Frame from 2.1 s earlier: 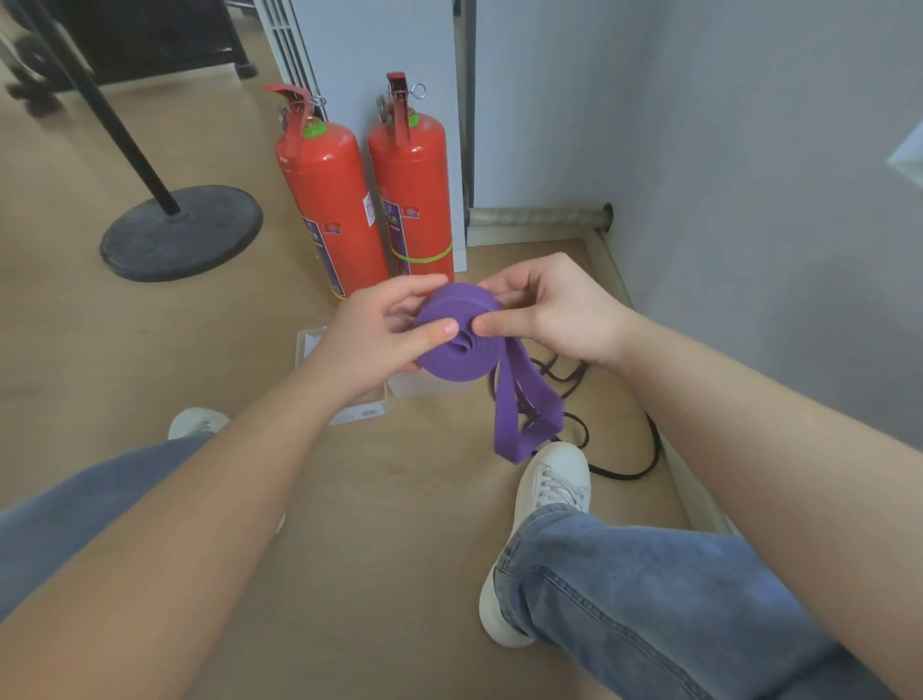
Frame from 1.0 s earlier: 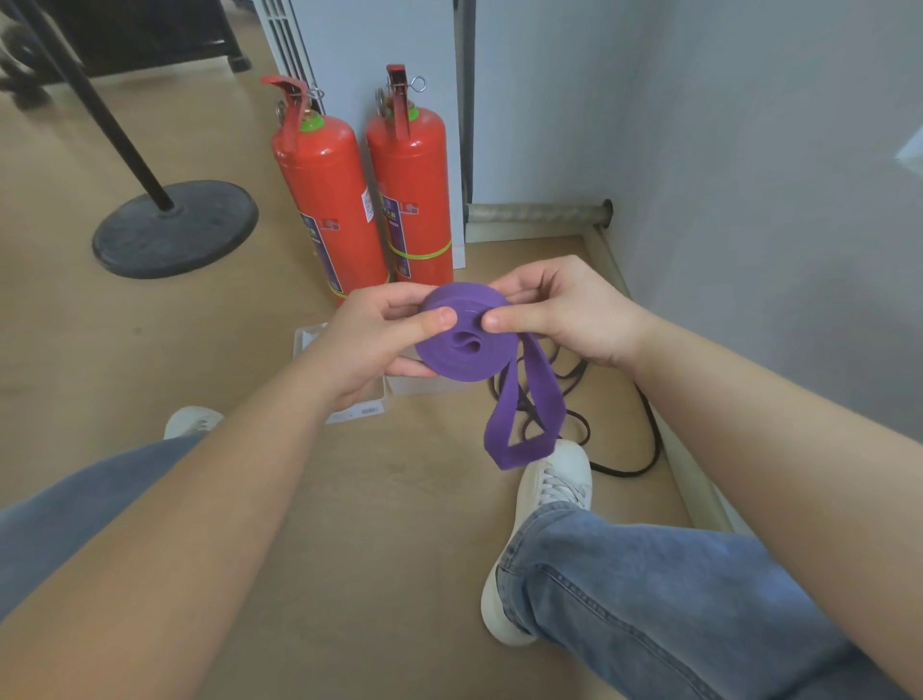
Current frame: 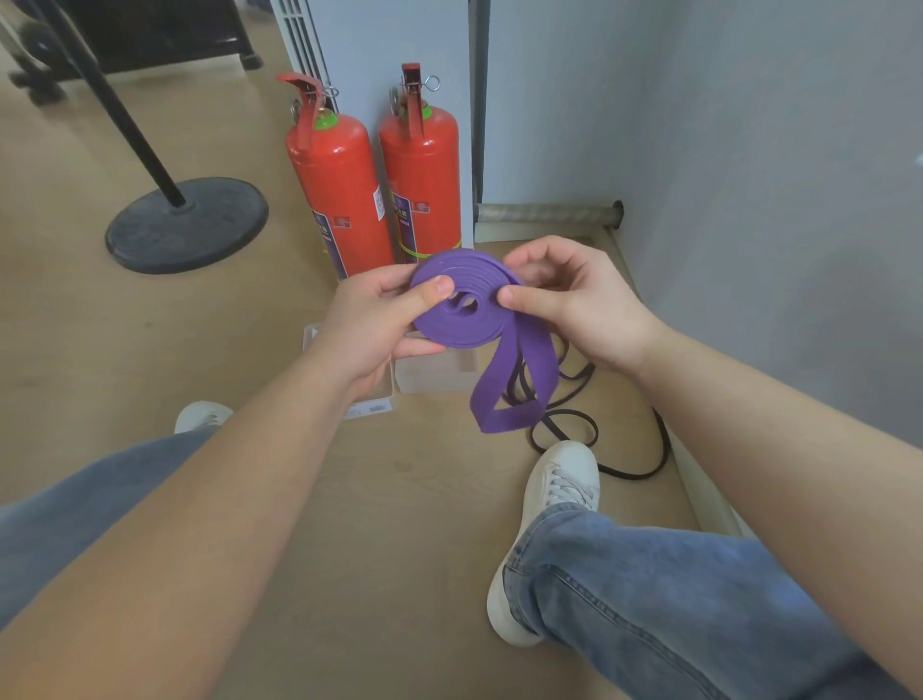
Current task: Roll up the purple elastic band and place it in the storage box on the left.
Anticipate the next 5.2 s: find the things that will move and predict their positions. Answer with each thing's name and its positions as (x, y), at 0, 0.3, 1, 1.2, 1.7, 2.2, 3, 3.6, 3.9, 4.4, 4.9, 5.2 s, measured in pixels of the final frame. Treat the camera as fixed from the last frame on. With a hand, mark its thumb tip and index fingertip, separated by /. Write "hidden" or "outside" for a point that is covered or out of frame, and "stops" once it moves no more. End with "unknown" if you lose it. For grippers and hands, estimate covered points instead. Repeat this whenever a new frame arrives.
purple elastic band: (466, 303) (463, 289) (471, 319) (480, 327) (471, 339) (464, 334) (473, 337) (469, 337) (469, 368) (466, 365) (429, 333) (420, 332)
left hand: (447, 279)/(454, 267) (442, 269)/(448, 260) (447, 289)/(459, 277) (460, 304)/(472, 294) (470, 306)/(475, 290) (457, 295)/(461, 288) (462, 312)/(455, 267) (457, 310)/(453, 279) (466, 327)/(453, 318) (468, 340)/(435, 325) (414, 307)/(387, 308) (403, 303)/(377, 307)
right hand: (501, 294)/(508, 270) (502, 276)/(500, 257) (503, 282)/(492, 265) (507, 287)/(498, 272) (499, 298)/(490, 289) (495, 322)/(501, 296) (502, 293)/(499, 293) (492, 325)/(490, 297) (492, 347)/(487, 322) (487, 346)/(484, 312) (543, 365)/(514, 369) (566, 376)/(528, 365)

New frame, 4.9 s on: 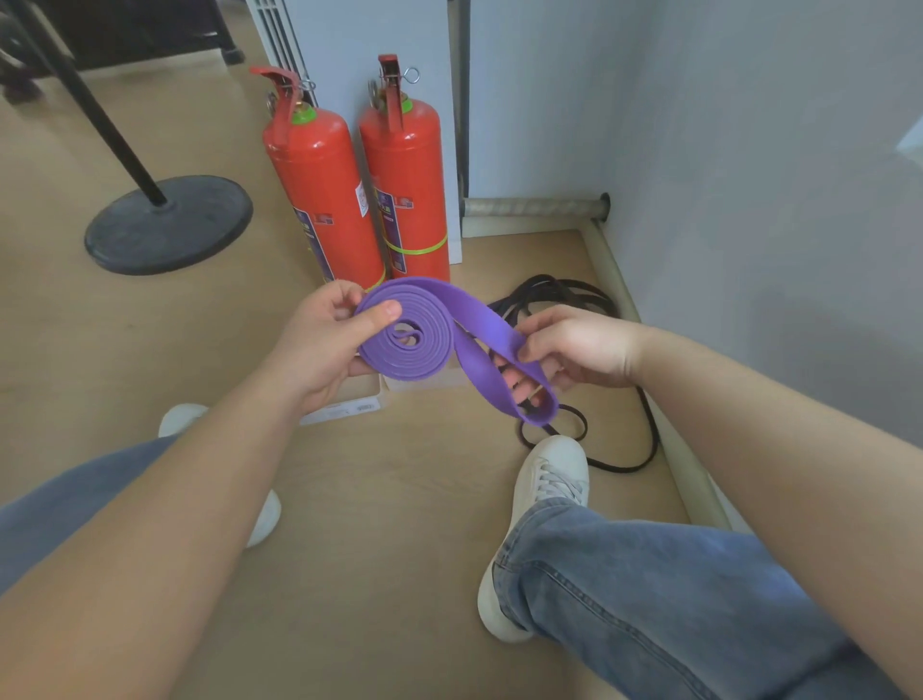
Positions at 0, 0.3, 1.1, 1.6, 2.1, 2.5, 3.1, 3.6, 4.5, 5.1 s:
purple elastic band: (410, 331) (400, 330) (424, 329) (453, 357) (448, 337) (460, 331) (469, 351) (465, 361) (473, 362) (457, 330)
left hand: (394, 304)/(365, 306) (383, 301)/(356, 305) (405, 307)/(376, 310) (451, 341)/(415, 326) (435, 308)/(402, 306) (421, 293)/(417, 293) (440, 330)/(423, 316) (449, 336)/(426, 332) (449, 327)/(432, 329) (428, 303)/(408, 307)
right hand: (525, 361)/(497, 365) (549, 372)/(511, 361) (502, 344)/(509, 336) (470, 329)/(479, 308) (478, 320)/(465, 281) (482, 305)/(477, 279) (490, 315)/(486, 299) (475, 323)/(477, 307) (492, 312)/(469, 303) (491, 289)/(489, 293)

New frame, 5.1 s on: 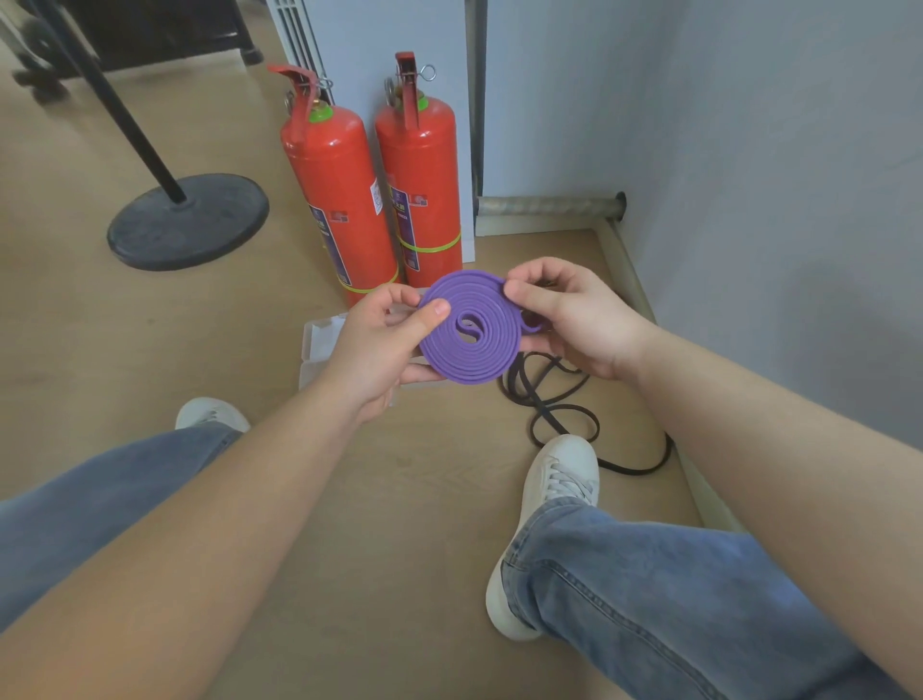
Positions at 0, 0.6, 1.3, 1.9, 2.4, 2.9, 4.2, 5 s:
purple elastic band: (470, 328) (447, 305) (400, 317) (346, 362) (355, 406) (351, 417) (345, 430) hidden
clear plastic box with paper label: (323, 346) (323, 346) (323, 346) (323, 346) (323, 346) (323, 346) (327, 390) (333, 423)
left hand: (441, 300)/(421, 304) (420, 290)/(406, 299) (377, 320)/(370, 318) (326, 362)/(324, 359) (339, 408)/(331, 407) (347, 437)/(336, 410) (288, 399)/(296, 382) (323, 459)/(318, 428)
right hand: (505, 287)/(503, 290) (486, 293)/(470, 270) (416, 316)/(426, 300) (355, 385)/(365, 348) (361, 422)/(372, 391) (365, 429)/(368, 402) (381, 383)/(384, 362) (386, 442)/(383, 409)

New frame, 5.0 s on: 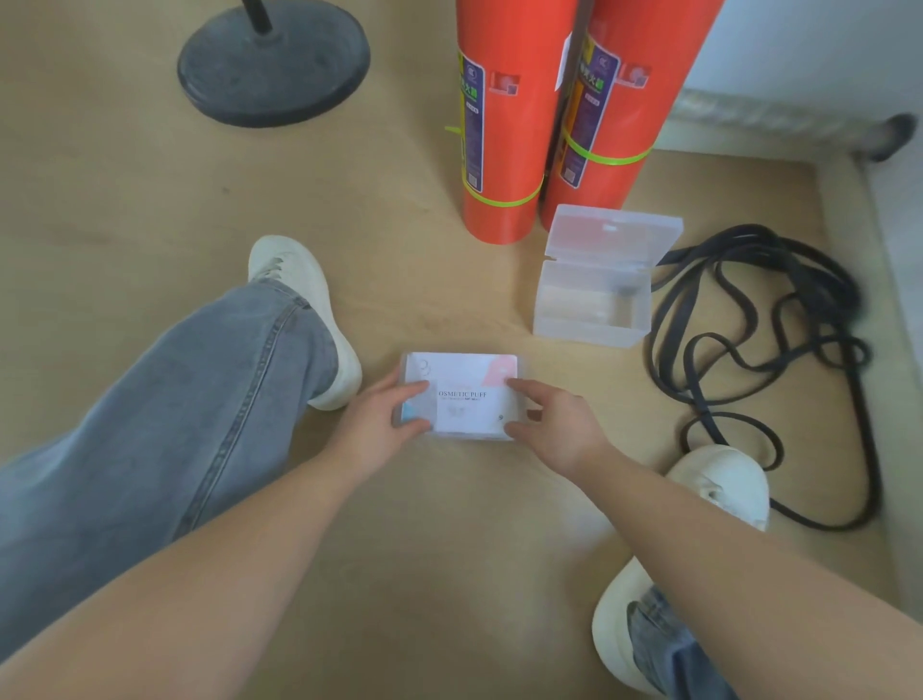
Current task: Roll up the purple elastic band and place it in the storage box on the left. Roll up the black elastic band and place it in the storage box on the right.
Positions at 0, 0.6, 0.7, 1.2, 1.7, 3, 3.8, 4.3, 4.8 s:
clear plastic box with paper label: (460, 394) (465, 327) (469, 306) (505, 332) stops
black elastic band: (760, 332) (760, 332) (760, 332) (760, 332) (755, 320) (755, 373) (806, 349) (774, 352) (772, 375)
left hand: (429, 423)/(424, 381) (424, 350)/(402, 326) (433, 340)/(414, 312) (514, 376)/(510, 360) (604, 386)/(601, 374) (787, 317)/(905, 273) outside outside outside
right hand: (513, 424)/(510, 375) (517, 371)/(521, 337) (512, 370)/(512, 332) (640, 387)/(627, 357) (708, 431)/(692, 406) (815, 348)/(828, 347) outside outside outside

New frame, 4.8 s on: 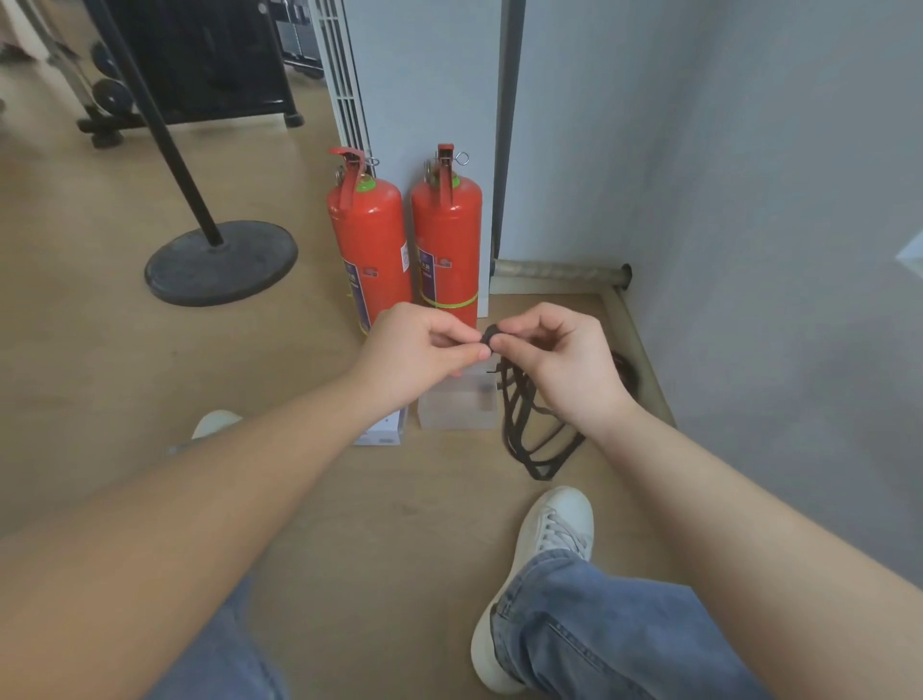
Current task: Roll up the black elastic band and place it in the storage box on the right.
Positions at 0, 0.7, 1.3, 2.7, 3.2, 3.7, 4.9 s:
black elastic band: (531, 414) (524, 421) (532, 429) (520, 401) (512, 407) (526, 380) (494, 364)
left hand: (486, 353)/(483, 338) (474, 353)/(478, 334) (477, 359)/(479, 338) (460, 366)/(472, 376) (476, 406)/(492, 395) (466, 396)/(458, 357) (487, 314)/(501, 326)
right hand: (494, 342)/(501, 334) (490, 363)/(494, 350) (490, 369)/(497, 352) (507, 411)/(488, 387) (500, 411)/(488, 391) (542, 359)/(545, 361) (507, 349)/(583, 297)

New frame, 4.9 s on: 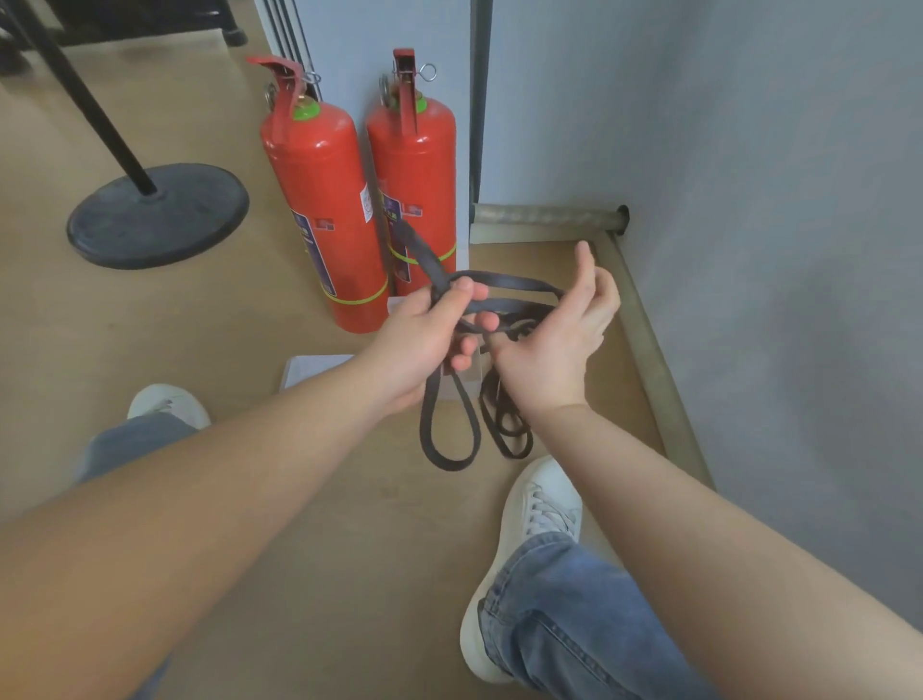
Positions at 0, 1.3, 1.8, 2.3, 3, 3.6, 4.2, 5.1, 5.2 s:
black elastic band: (476, 339) (498, 350) (504, 389) (524, 407) (488, 459) (502, 455) (491, 462) stops
left hand: (465, 280)/(482, 294) (493, 335)/(497, 331) (467, 350)/(473, 357) (410, 392)/(423, 365) (444, 389)/(447, 360) (434, 370)/(442, 348) (447, 400)/(446, 384) (450, 360)/(451, 339) (451, 363)/(453, 339)
right hand: (491, 320)/(584, 253) (509, 286)/(507, 297) (505, 383)/(504, 298) (526, 342)/(516, 351) (455, 405)/(458, 382) (460, 383)/(466, 372) (458, 384)/(453, 386) (458, 378)/(461, 362) (464, 374)/(467, 359)

